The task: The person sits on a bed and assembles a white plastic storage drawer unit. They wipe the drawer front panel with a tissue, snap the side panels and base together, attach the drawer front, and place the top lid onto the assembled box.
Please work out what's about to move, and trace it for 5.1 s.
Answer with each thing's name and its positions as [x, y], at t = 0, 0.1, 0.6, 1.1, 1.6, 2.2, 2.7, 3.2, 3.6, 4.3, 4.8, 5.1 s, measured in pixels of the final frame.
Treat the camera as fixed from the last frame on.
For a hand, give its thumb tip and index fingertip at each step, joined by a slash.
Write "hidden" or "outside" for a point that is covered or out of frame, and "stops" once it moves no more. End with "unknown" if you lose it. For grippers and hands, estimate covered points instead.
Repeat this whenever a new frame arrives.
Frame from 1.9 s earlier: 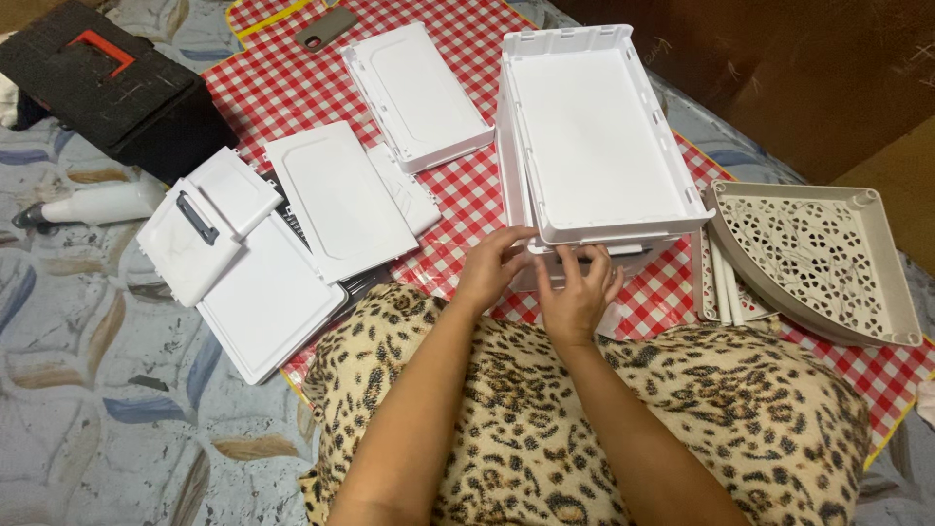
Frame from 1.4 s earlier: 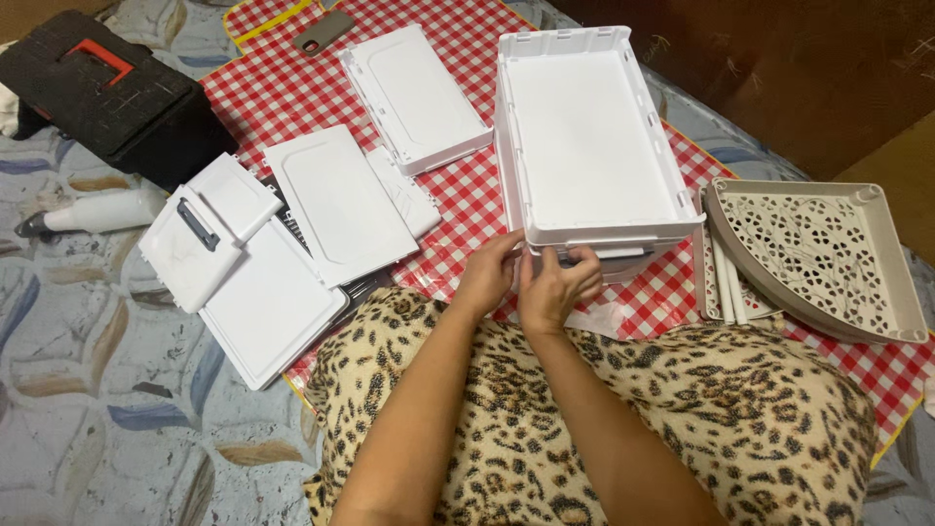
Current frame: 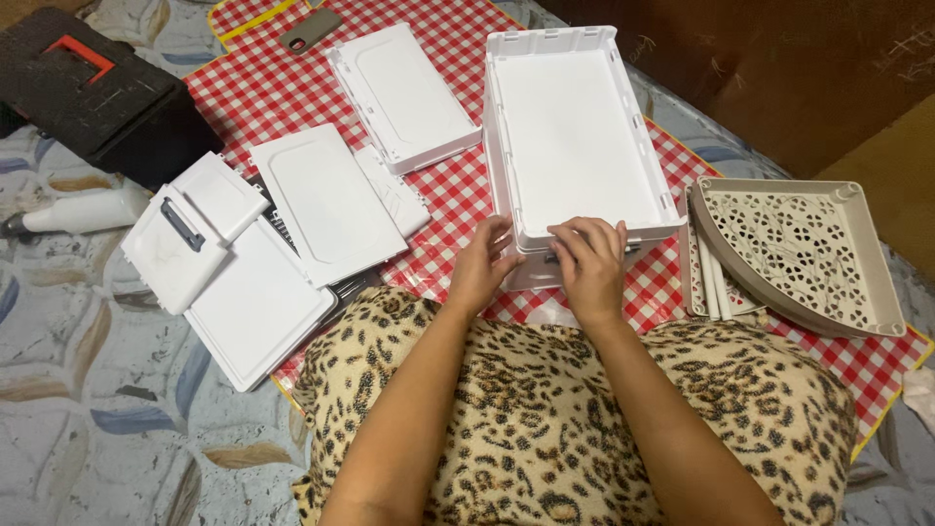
left hand: [526, 256]/[511, 219] [524, 261]/[515, 215] [528, 259]/[528, 225] [526, 259]/[524, 225] [531, 260]/[525, 224] [508, 228]/[504, 213] [496, 227]/[499, 235] [495, 231]/[495, 237] [496, 231]/[498, 237] [538, 266]/[496, 228] [534, 258]/[497, 228] [533, 255]/[498, 229]
right hand: [552, 248]/[551, 234] [554, 246]/[551, 233] [550, 250]/[548, 237] [664, 255]/[660, 217] [675, 213]/[672, 211] [653, 226]/[637, 224] [649, 223]/[637, 225] [568, 277]/[585, 224] [576, 278]/[593, 223] [567, 260]/[584, 231] stops

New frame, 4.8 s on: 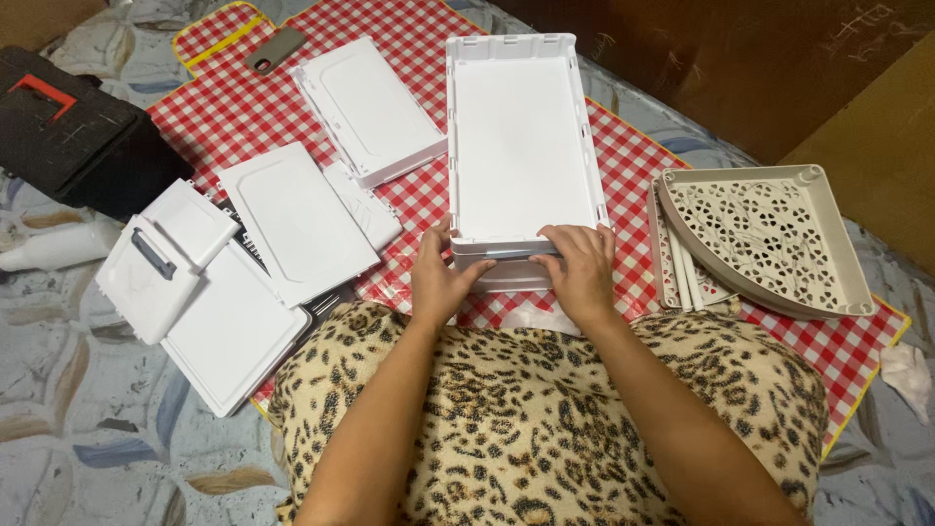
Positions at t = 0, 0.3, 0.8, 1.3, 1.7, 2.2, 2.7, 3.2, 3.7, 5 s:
white plastic storage box with grey latch: [523, 158] [523, 158] [540, 157] [526, 157] [525, 148] [525, 149] [540, 144] [542, 156] [535, 157] [531, 171]
left hand: [495, 265]/[457, 237] [493, 262]/[458, 238] [465, 249]/[471, 237] [488, 290]/[488, 232] [506, 289]/[510, 241] [495, 283]/[486, 239] [499, 282]/[493, 246] [468, 258]/[468, 249] [486, 268]/[462, 247] [460, 225]/[399, 189]
right hand: [531, 260]/[544, 234] [531, 260]/[545, 236] [599, 249]/[606, 226] [481, 237]/[517, 217] [523, 197]/[543, 168] [591, 172]/[595, 152] [595, 178]/[605, 154] [600, 254]/[620, 225] [527, 261]/[537, 228] [501, 222]/[513, 211]

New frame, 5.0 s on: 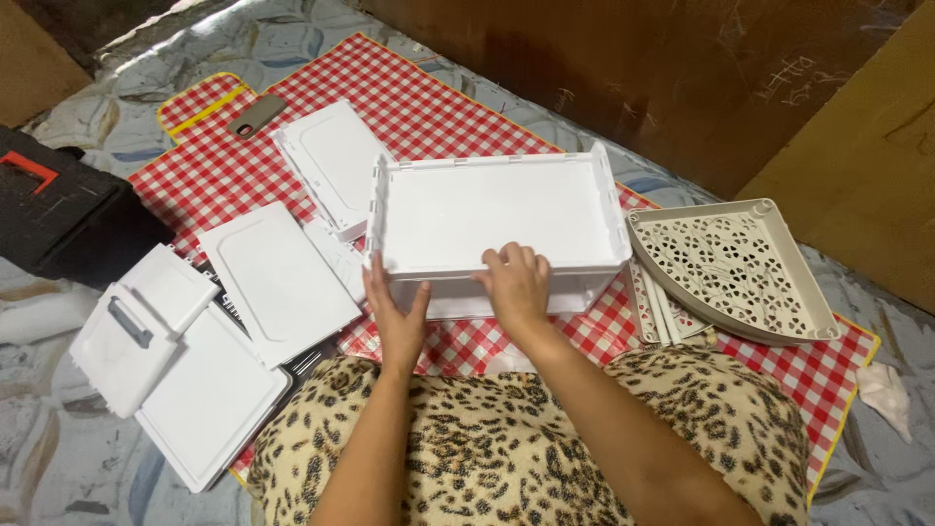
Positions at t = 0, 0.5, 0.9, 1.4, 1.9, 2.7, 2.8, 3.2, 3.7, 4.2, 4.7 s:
white plastic storage box with grey latch: [497, 229] [511, 222] [512, 218] [517, 227] stops
long white plastic panel with tabs: [279, 282] [279, 282] [279, 282] [282, 285] [281, 286] [254, 276] [250, 266] [402, 306] [481, 361] [499, 369] [497, 369]
white tissue: [510, 361] [510, 361] [510, 361] [510, 361] [514, 373] [559, 325] [566, 324] [643, 290] [475, 388] [480, 401] [506, 388]
left hand: [431, 284]/[371, 252] [444, 298]/[407, 248] [393, 305]/[359, 297] [311, 331]/[326, 334] [301, 339]/[315, 333] [264, 357]/[253, 359] [262, 372]/[244, 370] [284, 398]/[297, 365] [342, 398]/[372, 387] [362, 407]/[386, 382] [365, 404]/[384, 378]
right hand: [473, 278]/[483, 266] [478, 280]/[491, 226] [479, 272]/[491, 219] [507, 355]/[506, 332] [532, 378]/[532, 372] [570, 304]/[556, 304] [580, 302]/[562, 300] [638, 309]/[653, 276] [544, 374]/[523, 342] [504, 415]/[514, 392] [505, 399]/[506, 417]

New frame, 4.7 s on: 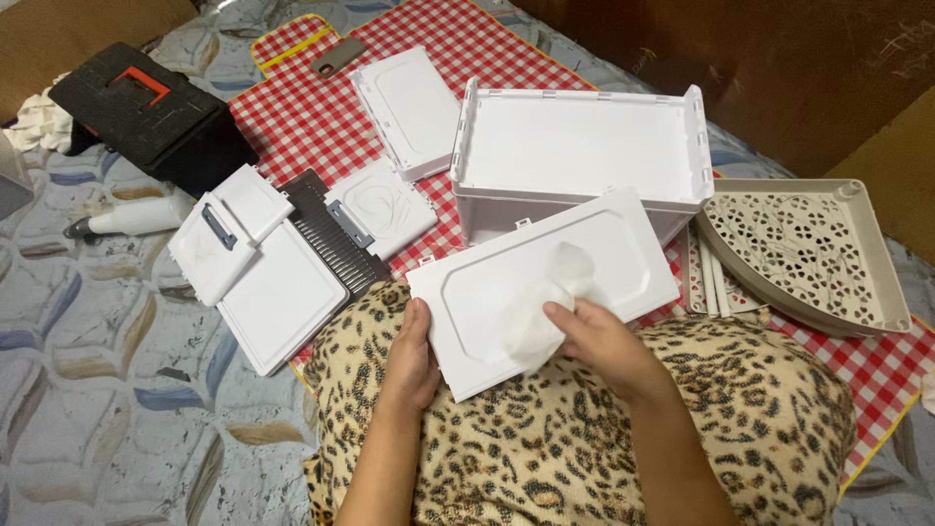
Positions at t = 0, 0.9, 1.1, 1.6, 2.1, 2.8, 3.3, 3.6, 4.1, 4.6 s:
long white plastic panel with tabs: [541, 292] [546, 287] [548, 289] [554, 297] [561, 302] [559, 285] [550, 293] [549, 295] [539, 281] [544, 277]
white tissue: [548, 304] [515, 297] [514, 298] [539, 284] [524, 286] [517, 241] [647, 214] [648, 221] [522, 263] [500, 274]
left hand: [419, 301]/[436, 286] [416, 298]/[437, 286] [415, 300]/[426, 289] [419, 300]/[434, 284] [418, 292]/[438, 286] [405, 298]/[432, 287] [404, 297]/[435, 290] [403, 297]/[433, 289] stops
right hand: [546, 310]/[544, 331] [500, 311]/[504, 283] [459, 344]/[480, 285] [479, 308]/[513, 263] [482, 303]/[480, 265] [494, 271]/[476, 261] [615, 226]/[606, 210] [611, 227]/[624, 200] [495, 265]/[513, 237] [464, 304]/[469, 259]

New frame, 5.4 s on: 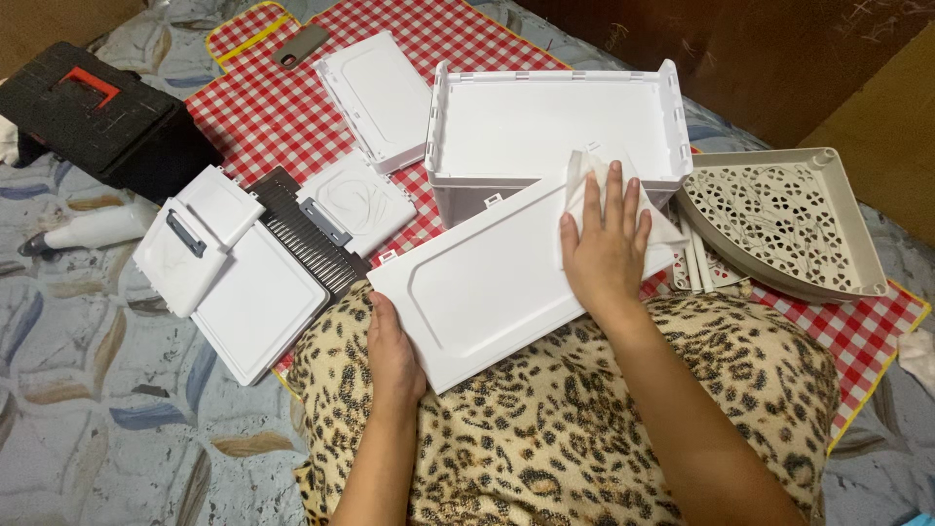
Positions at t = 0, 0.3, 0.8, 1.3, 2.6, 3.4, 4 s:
long white plastic panel with tabs: [520, 270] [525, 274] [522, 273] [532, 271] [514, 241] stops
white tissue: [614, 207] [625, 191] [559, 235] [458, 278] [511, 304] [529, 294] [597, 249]
right hand: [567, 219]/[598, 179] [600, 194]/[644, 159] [505, 242]/[522, 194] [414, 311]/[404, 266] [492, 353]/[470, 312] [502, 340]/[485, 302] [565, 293]/[564, 244]

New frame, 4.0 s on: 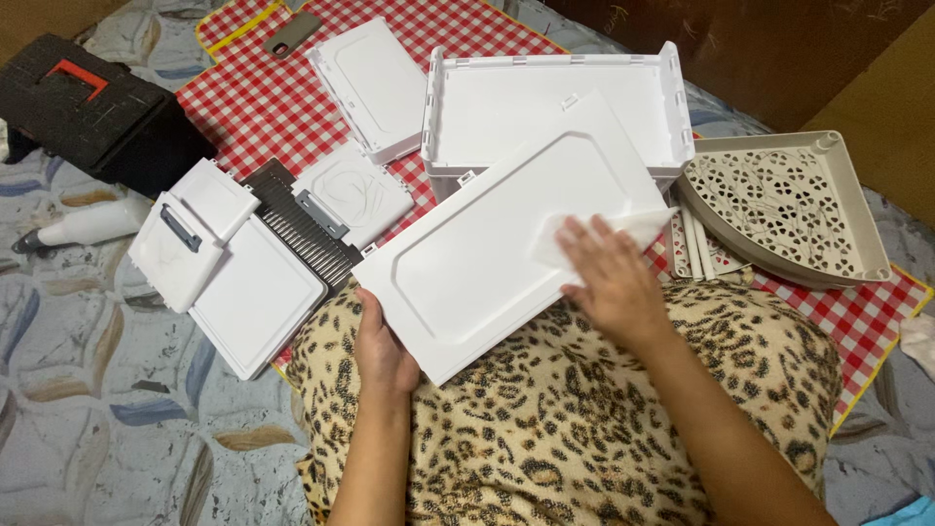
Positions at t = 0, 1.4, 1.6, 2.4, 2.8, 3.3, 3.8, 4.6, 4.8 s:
long white plastic panel with tabs: [511, 238] [521, 240] [527, 240] [528, 260] [529, 259] [528, 256] [530, 255] [518, 234] [515, 241]
white tissue: [596, 238] [468, 298] [476, 283] [597, 205] [622, 197] [526, 246] [462, 282] [521, 304] [578, 277]
right hand: [564, 284]/[562, 233] [420, 371]/[412, 301] [427, 345]/[424, 278] [530, 240]/[556, 182] [548, 219]/[595, 164] [451, 289]/[477, 220] [405, 352]/[405, 278] [478, 377]/[487, 302] [515, 334]/[541, 263]

